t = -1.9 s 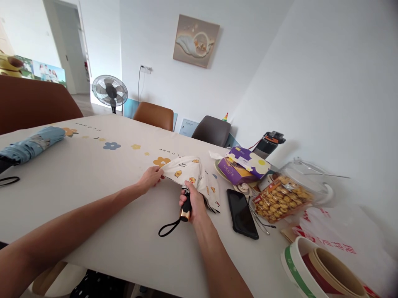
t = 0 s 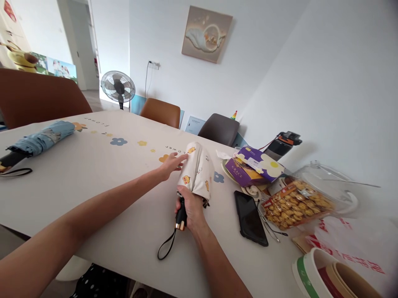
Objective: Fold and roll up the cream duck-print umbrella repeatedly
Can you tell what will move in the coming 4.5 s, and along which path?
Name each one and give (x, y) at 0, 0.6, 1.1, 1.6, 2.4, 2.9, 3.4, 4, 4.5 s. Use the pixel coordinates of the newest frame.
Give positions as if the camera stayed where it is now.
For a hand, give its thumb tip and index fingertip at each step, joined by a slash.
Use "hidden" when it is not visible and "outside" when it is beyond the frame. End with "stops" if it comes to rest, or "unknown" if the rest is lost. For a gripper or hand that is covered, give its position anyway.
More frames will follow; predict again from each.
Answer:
cream duck-print umbrella: (193, 178) (189, 180) (194, 187) (195, 188) (194, 189) (194, 182) (191, 180) (189, 182) (188, 183)
left hand: (188, 153)/(183, 155) (193, 170)/(187, 169) (196, 174)/(192, 173) (200, 198)/(212, 192) (191, 181)/(205, 179) (183, 150)/(185, 149) (165, 158)/(164, 161) (166, 167)/(169, 163) (186, 159)/(181, 153)

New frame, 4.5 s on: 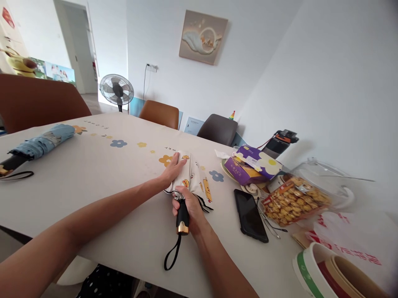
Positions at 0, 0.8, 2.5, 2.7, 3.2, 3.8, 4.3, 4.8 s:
cream duck-print umbrella: (188, 182) (186, 179) (182, 180) (185, 183) (192, 182) (198, 184) (192, 180) (193, 174)
left hand: (186, 159)/(181, 154) (191, 159)/(194, 165) (184, 158)/(183, 157) (188, 162)/(188, 165) (209, 210)/(212, 209) (201, 160)/(207, 164) (161, 171)/(164, 169) (161, 177)/(164, 172)
right hand: (177, 187)/(175, 195) (176, 188)/(173, 199) (170, 187)/(168, 188) (170, 190)/(169, 193) unknown

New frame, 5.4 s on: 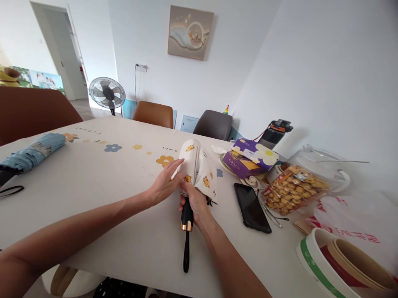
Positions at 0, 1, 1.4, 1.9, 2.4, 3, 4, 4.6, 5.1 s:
cream duck-print umbrella: (195, 173) (181, 177) (175, 181) (186, 180) (194, 185) (192, 180) (190, 179) (195, 173) (197, 170)
left hand: (180, 171)/(184, 161) (183, 155)/(185, 161) (166, 142)/(168, 148) (190, 169)/(189, 172) (194, 171)/(192, 160) (210, 197)/(208, 198) (165, 171)/(161, 170) (172, 185)/(177, 180) unknown
right hand: (180, 182)/(182, 188) (173, 186)/(168, 187) (165, 193)/(165, 197) (172, 187)/(172, 190) (177, 186)/(178, 187) (186, 182)/(185, 187) (192, 175)/(187, 183) (194, 175)/(196, 181) (194, 174)/(195, 182)

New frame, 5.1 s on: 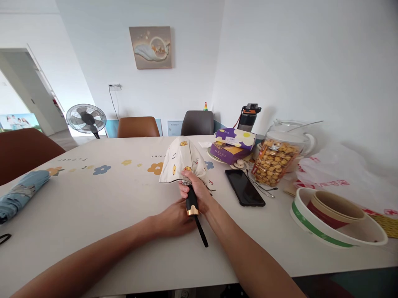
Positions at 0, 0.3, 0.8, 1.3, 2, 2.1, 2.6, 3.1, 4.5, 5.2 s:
cream duck-print umbrella: (183, 167) (182, 176) (174, 178) (174, 180) (172, 180) (173, 180) (175, 179) (180, 180) stops
right hand: (181, 171)/(184, 178) (174, 181)/(174, 186) (165, 191)/(168, 195) (165, 193)/(168, 196) (162, 194)/(165, 202) (163, 192)/(164, 199) (162, 191)/(165, 196) (173, 184)/(172, 189) (172, 184)/(177, 189) (171, 186)/(174, 192)

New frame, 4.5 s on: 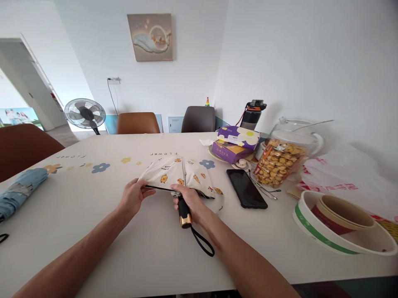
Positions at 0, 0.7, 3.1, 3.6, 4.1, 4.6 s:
cream duck-print umbrella: (179, 180) (180, 181) (171, 175) (169, 176) (174, 173) (185, 170)
left hand: (149, 182)/(148, 181) (169, 180)/(171, 172) unknown
right hand: (172, 186)/(176, 190) (170, 188)/(173, 193) (164, 195)/(165, 201) (162, 199)/(167, 204) (168, 188)/(173, 198) (180, 173)/(180, 184)

